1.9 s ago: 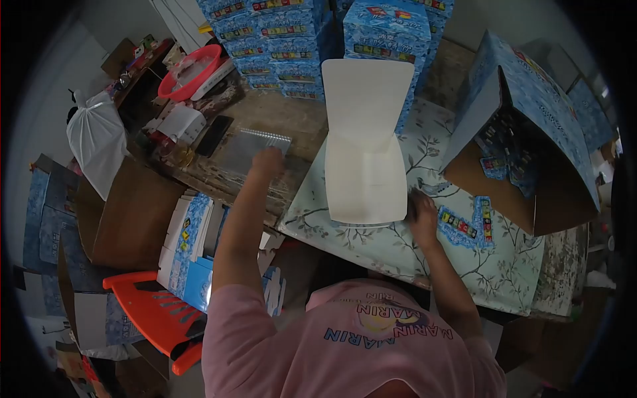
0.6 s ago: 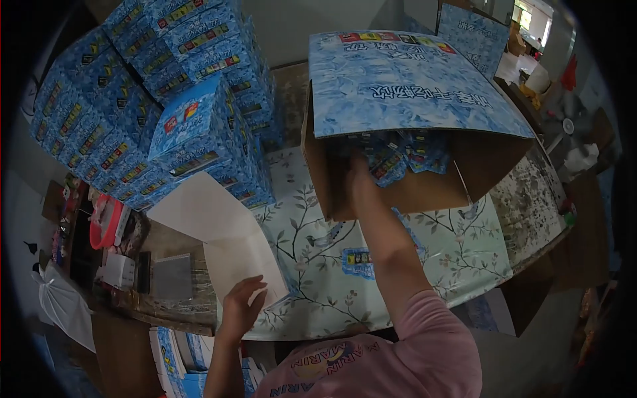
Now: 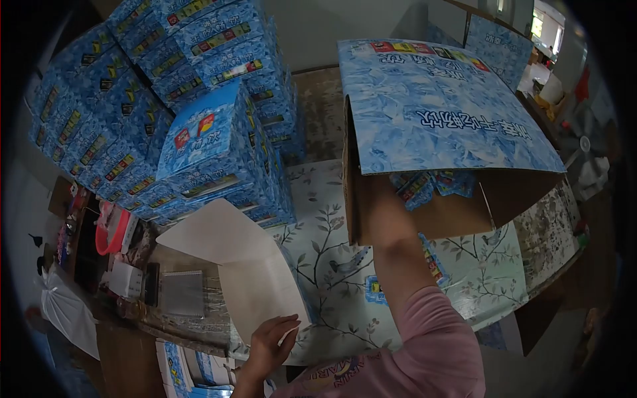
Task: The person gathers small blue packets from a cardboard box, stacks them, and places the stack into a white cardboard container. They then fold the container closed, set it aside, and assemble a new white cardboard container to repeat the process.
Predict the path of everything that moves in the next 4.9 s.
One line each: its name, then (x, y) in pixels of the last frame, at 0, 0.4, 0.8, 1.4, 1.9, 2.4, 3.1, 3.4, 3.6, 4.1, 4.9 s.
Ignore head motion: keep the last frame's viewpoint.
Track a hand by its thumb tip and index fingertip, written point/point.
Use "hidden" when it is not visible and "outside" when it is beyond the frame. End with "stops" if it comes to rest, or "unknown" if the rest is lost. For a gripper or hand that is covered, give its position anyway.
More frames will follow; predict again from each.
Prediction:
first stack of blue packets: hidden hidden (381, 269) (362, 293) (351, 299) (354, 296) (384, 310) (380, 311) (381, 313) (379, 315) (377, 322)
small blue packet: hidden hidden hidden hidden (330, 269) (330, 269) (330, 269) (330, 269) (330, 269) (330, 269) (347, 278)
small blue packet: hidden hidden hidden hidden (381, 345) (404, 295) (425, 299) (425, 299) (425, 299) hidden hidden
left hand: (295, 332)/(297, 323) (305, 348)/(307, 338) (364, 289)/(363, 285) (350, 297)/(349, 289) (348, 296)/(326, 273) (354, 300)/(331, 260) (384, 342)/(375, 301) (372, 337)/(366, 296) (370, 336)/(365, 294) (355, 329)/(363, 303) (357, 339)/(371, 308)
right hand: (350, 137)/(359, 123) (379, 165)/(383, 162) (397, 280)/(395, 270) (399, 295)/(405, 284) (360, 313)/(368, 288) (409, 299)/(412, 280) (398, 292)/(399, 278) (390, 275)/(389, 258) (423, 245)/(422, 244) (393, 293)/(393, 293) (345, 269)/(344, 255)

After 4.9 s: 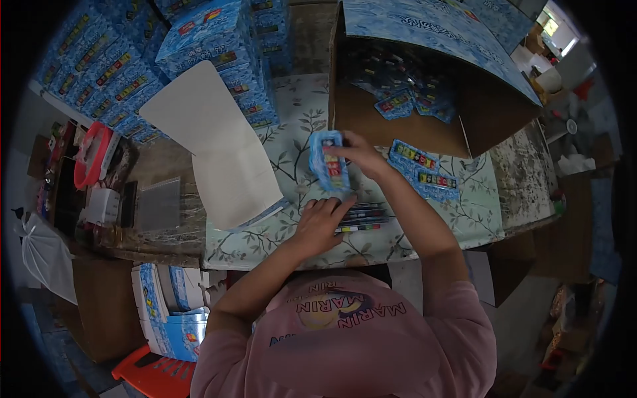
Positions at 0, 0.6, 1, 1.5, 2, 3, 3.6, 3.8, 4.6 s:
first stack of blue packets: (358, 216) (367, 213) (371, 207) (366, 212) (365, 205) (348, 214) (354, 210) (360, 205) (364, 209)
small blue packet: (414, 157) (414, 157) (426, 160) (367, 154) hidden hidden hidden hidden hidden
left hand: (338, 237)/(352, 198) (347, 230)/(356, 190) (350, 223)/(361, 175) (341, 232)/(357, 189) (354, 228)/(336, 170) (334, 250)/(320, 209) (344, 227)/(321, 167) (347, 226)/(338, 165) (354, 232)/(346, 170)
right hand: (327, 159)/(326, 149) (402, 180)/(413, 170) (379, 161)/(382, 152) (384, 167)/(384, 157) (384, 208)/(389, 188) (362, 217)/(372, 184) (365, 236)/(374, 185) (370, 233)/(384, 183) (379, 240)/(387, 196)

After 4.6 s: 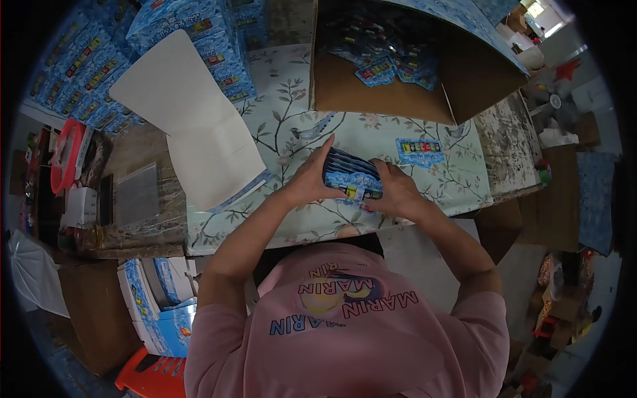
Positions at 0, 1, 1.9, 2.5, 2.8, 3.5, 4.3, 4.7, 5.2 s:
first stack of blue packets: (352, 176) (345, 158) (346, 163) (347, 158) stops
left hand: (343, 201)/(330, 137) (331, 187)/(311, 126) (329, 190)/(310, 130) (332, 189)/(313, 129) (328, 183)/(331, 154) (328, 190)/(333, 180) (301, 199)/(296, 197) (269, 221)/(269, 220) (302, 180)/(302, 178)
right hand: (370, 208)/(375, 162) (366, 165)/(376, 138) (363, 158)/(362, 142) (364, 169)/(363, 137) (362, 162)/(363, 138) (360, 161)/(362, 139) stops

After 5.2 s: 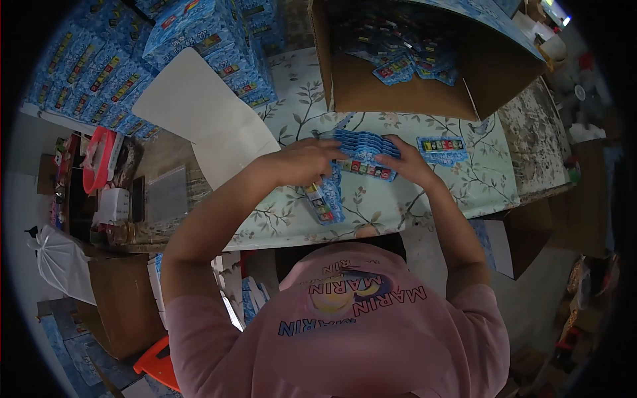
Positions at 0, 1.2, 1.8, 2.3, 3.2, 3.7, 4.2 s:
first stack of blue packets: (365, 154) (363, 156) (364, 132) (372, 161) (356, 129) (238, 176) (251, 180)
left hand: (319, 180)/(318, 178) (306, 200)/(307, 192) (337, 186)/(338, 179) (370, 176)/(339, 131) (234, 190)/(194, 187) (207, 189)/(211, 178) (209, 189)/(213, 181)
right hand: (377, 157)/(379, 141) (374, 164)/(383, 134) (374, 156)/(387, 128) (390, 188)/(393, 145) (353, 159)/(360, 120) (255, 189)/(235, 153) (223, 191)/(226, 170)

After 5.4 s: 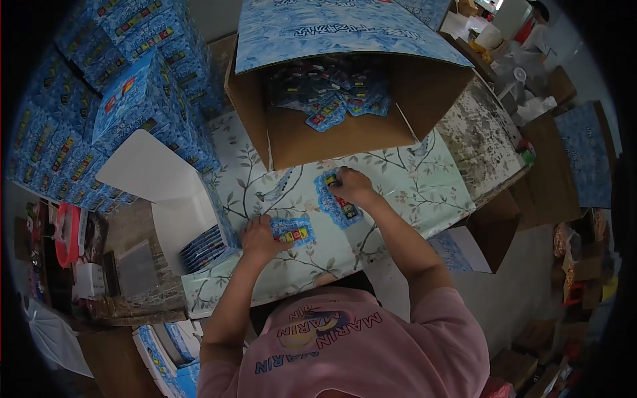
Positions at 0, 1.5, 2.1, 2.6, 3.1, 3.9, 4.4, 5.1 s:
second stack of blue packets: hidden hidden (370, 123) (309, 203) (318, 226) (235, 190) (195, 224) (195, 224)
small blue packet: (338, 198) (309, 210) (310, 211) (316, 243) hidden hidden hidden hidden
left hand: (288, 247)/(269, 221) (297, 218)/(291, 216) (298, 218)/(291, 219) (299, 245)/(291, 229) (313, 248)/(289, 204) (204, 236)/(191, 227) (207, 247)/(196, 240) (200, 247)/(185, 236)
right hand: (331, 190)/(343, 181) (373, 89)/(381, 95) (372, 125)/(372, 124) (334, 215)/(334, 196) (327, 236)/(327, 209) (247, 223)/(248, 182) (168, 219)/(183, 207) (230, 181)/(228, 171)

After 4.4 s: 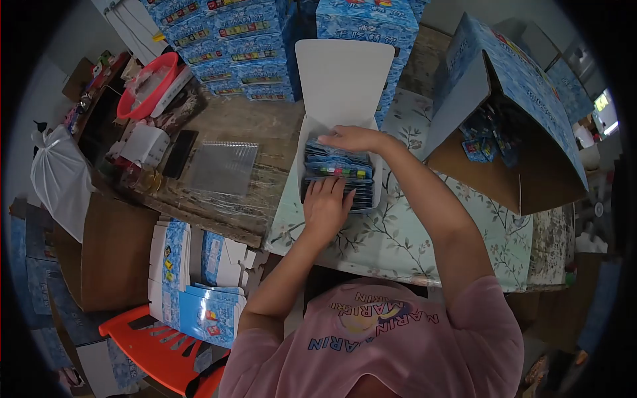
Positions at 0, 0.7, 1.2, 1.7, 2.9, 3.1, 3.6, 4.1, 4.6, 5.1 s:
third bunch of blue packets: hidden hidden hidden (462, 190) (489, 196) (461, 210) (460, 225) (455, 232) (443, 244) (431, 257)
left hand: (351, 194)/(343, 180) (353, 190)/(348, 171) (437, 215)/(443, 203) (422, 223)/(413, 195) (427, 223)/(420, 193) (432, 230)/(432, 205) (444, 236)/(453, 207) (439, 237)/(449, 204) (427, 239)/(426, 204) (409, 264)/(419, 241)
right hand: (320, 141)/(330, 140) (419, 154)/(419, 144) (474, 113)/(479, 123) (471, 202)/(472, 193) (503, 206)/(505, 200) (475, 213)/(478, 205) (482, 206)/(485, 199) (464, 231)/(473, 220) (456, 244)/(457, 241) (441, 250)/(448, 243)

